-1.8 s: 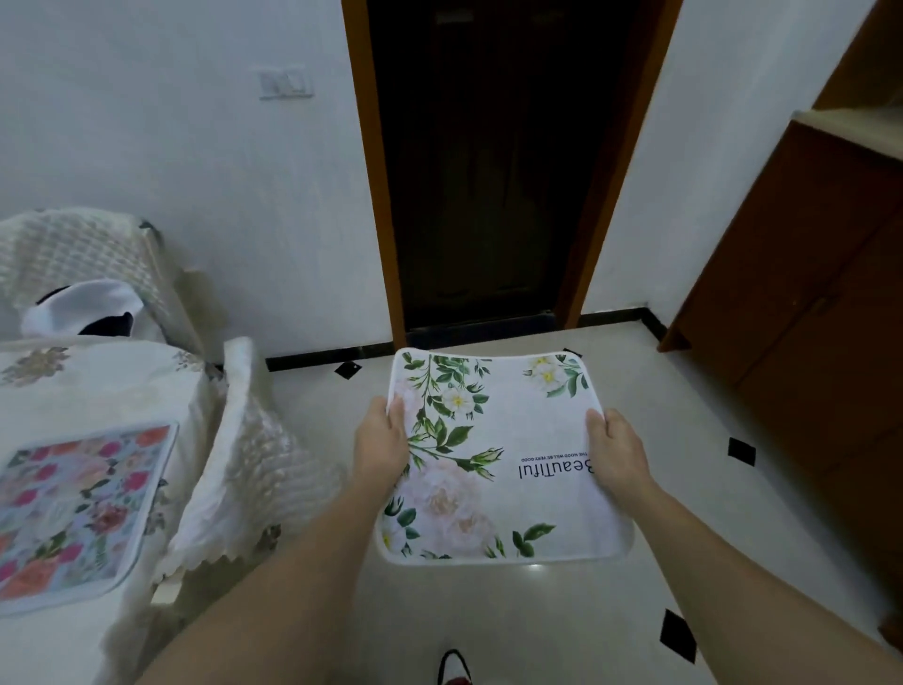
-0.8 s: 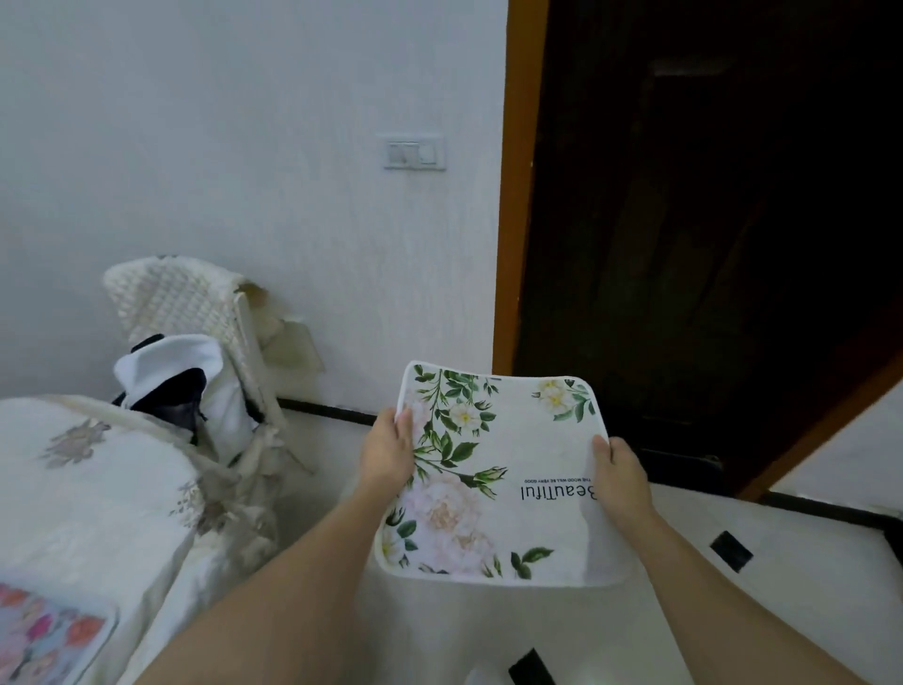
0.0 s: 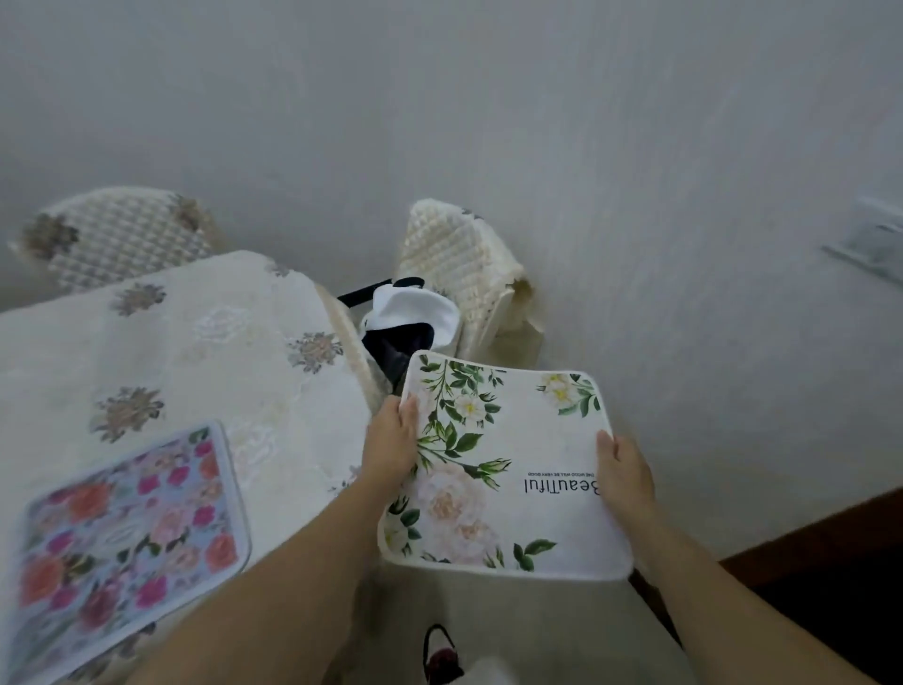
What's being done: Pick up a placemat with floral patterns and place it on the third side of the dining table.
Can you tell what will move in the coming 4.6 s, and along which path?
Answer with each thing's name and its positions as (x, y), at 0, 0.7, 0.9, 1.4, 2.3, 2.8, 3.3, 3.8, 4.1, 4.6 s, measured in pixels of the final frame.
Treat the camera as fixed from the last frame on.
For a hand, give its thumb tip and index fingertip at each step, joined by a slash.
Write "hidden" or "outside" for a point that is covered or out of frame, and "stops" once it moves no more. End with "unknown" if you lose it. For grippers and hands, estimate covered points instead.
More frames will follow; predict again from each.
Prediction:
white floral placemat with "Beautiful" text: (505, 466) (359, 368) (339, 356) (302, 348) (285, 353) (283, 356) (285, 358) (283, 355) (281, 356) (284, 345)
left hand: (410, 398)/(411, 419) (265, 351)/(270, 373) (248, 344)/(254, 365) (219, 353)/(226, 369) (206, 356)/(210, 368) (204, 363)/(197, 369) (256, 352)/(248, 340) (272, 348)/(257, 331) (258, 355)/(238, 337) (253, 341)/(235, 327)
right hand: (604, 434)/(598, 457) (414, 318)/(417, 334) (389, 308)/(395, 324) (345, 304)/(350, 316) (334, 314)/(340, 319) (330, 316)/(338, 323) (328, 323)/(347, 322) (283, 339)/(284, 320) (292, 344)/(298, 317) (303, 329)/(307, 307)

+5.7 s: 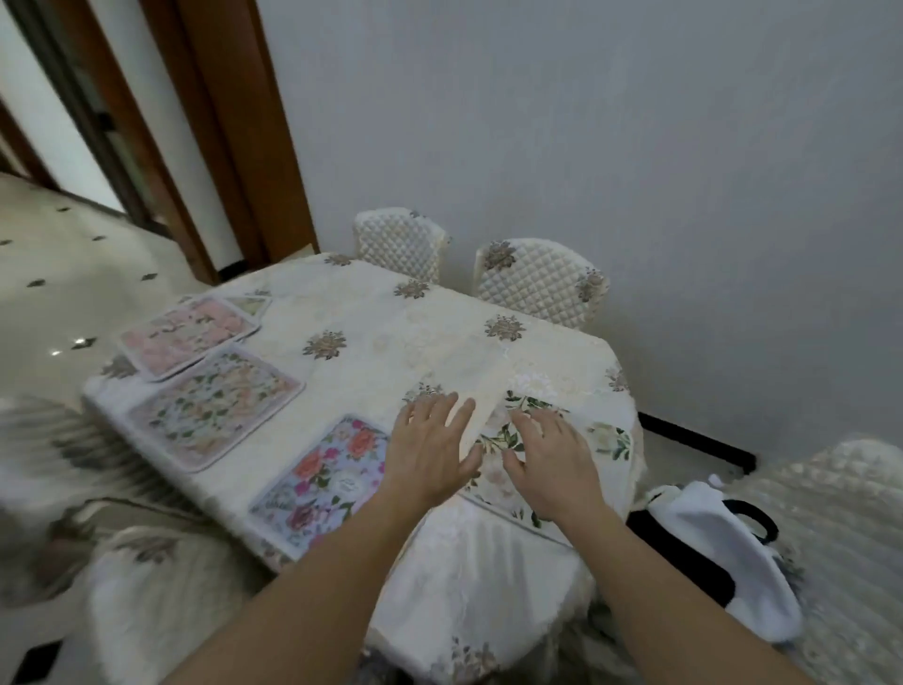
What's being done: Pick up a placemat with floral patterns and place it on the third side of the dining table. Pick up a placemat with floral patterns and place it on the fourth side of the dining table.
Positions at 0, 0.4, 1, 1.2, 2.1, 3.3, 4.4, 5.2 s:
left hand: (479, 443)/(466, 401) (309, 529)/(284, 487) outside outside outside outside (90, 285)/(113, 282) (156, 306)/(166, 303)
right hand: (506, 452)/(516, 420) (357, 512)/(362, 467) outside/(4, 637) outside outside outside (114, 307)/(138, 306) (168, 343)/(188, 349)

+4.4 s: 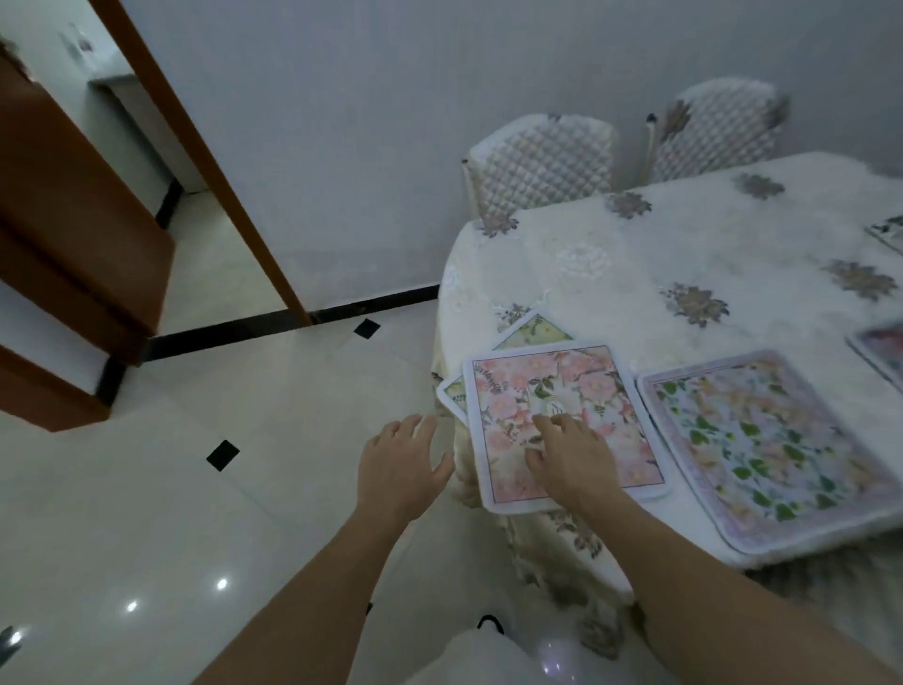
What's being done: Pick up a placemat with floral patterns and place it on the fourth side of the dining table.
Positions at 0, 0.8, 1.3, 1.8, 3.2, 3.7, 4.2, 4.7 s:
pink floral placemat: (559, 421) (554, 422) (552, 425) (561, 406) (410, 329) (284, 278) (275, 221) (339, 146)
left hand: (448, 456)/(431, 429) (503, 410)/(481, 401) (499, 406)/(472, 393) (487, 366)/(481, 379) (299, 299)/(311, 313) (178, 260)/(190, 277) (185, 197)/(194, 212) (272, 109)/(277, 125)
right hand: (530, 448)/(536, 420) (641, 424)/(657, 411) (632, 412)/(652, 415) (644, 387)/(640, 398) (486, 275)/(490, 299) (327, 223)/(333, 239) (312, 171)/(318, 187) (377, 109)/(380, 123)

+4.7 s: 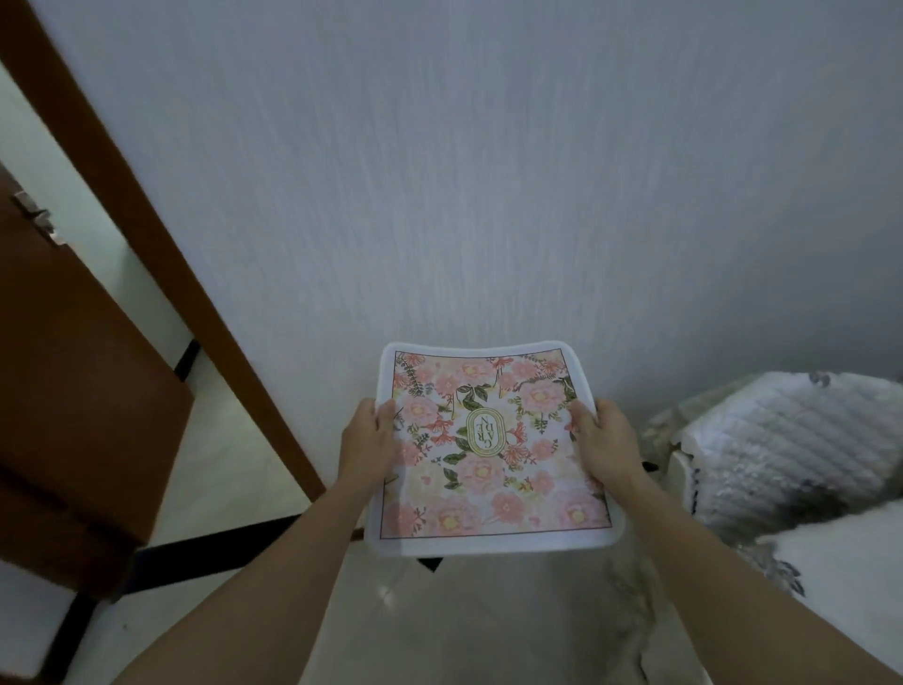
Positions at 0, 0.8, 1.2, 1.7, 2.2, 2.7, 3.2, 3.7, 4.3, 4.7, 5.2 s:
pink floral placemat: (490, 443) (642, 318) (732, 303) (854, 326) outside outside outside outside outside outside outside
left hand: (388, 400)/(392, 421) (584, 264)/(584, 278) (688, 247)/(683, 259) (835, 264)/(834, 265) outside outside outside outside outside outside outside
right hand: (578, 405)/(575, 421) (724, 308)/(717, 323) (832, 311)/(818, 326) outside outside outside outside outside outside outside outside

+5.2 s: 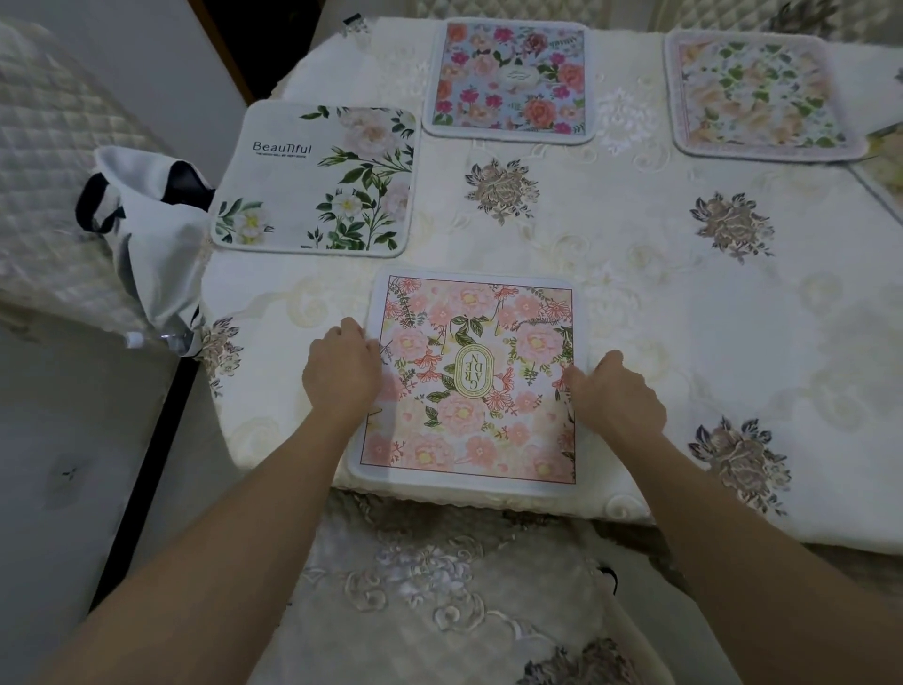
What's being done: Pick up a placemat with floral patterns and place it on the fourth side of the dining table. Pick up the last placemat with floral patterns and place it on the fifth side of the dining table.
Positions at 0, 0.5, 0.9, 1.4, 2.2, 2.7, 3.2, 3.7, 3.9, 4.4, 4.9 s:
pink floral placemat: (473, 380) (472, 379) (474, 379) (480, 357) stops
left hand: (367, 340)/(353, 342) (462, 377)/(454, 329) (449, 370)/(430, 320) (602, 351)/(589, 278) outside outside outside outside outside outside outside
right hand: (576, 367)/(606, 382) (481, 384)/(500, 338) (525, 385)/(556, 334) (632, 349)/(642, 300) outside outside outside outside outside outside outside

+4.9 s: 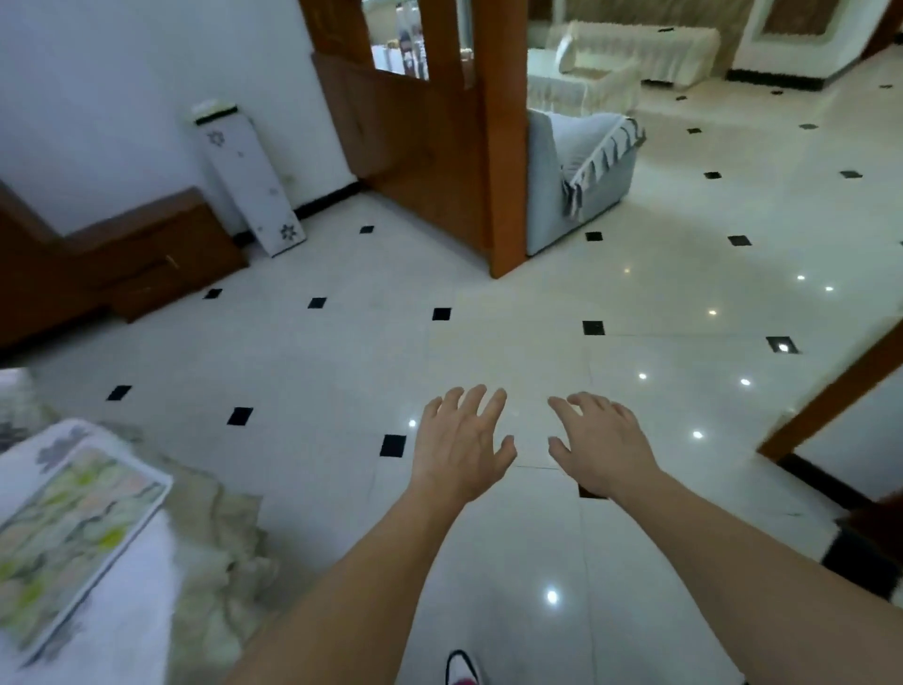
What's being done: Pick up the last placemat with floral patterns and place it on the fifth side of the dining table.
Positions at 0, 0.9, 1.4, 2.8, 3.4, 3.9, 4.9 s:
yellow-green floral placemat: (68, 537) (68, 537) (68, 537) (73, 538) (82, 541) outside (72, 606)
left hand: (510, 434)/(496, 389) (201, 349)/(182, 333) (106, 364)/(83, 364) (60, 561)/(33, 618) (35, 604)/(62, 597) outside (97, 625)/(120, 634)
right hand: (552, 438)/(554, 400) (235, 333)/(230, 313) (133, 339)/(122, 329) (11, 509)/(5, 508) (12, 513)/(35, 500) outside outside

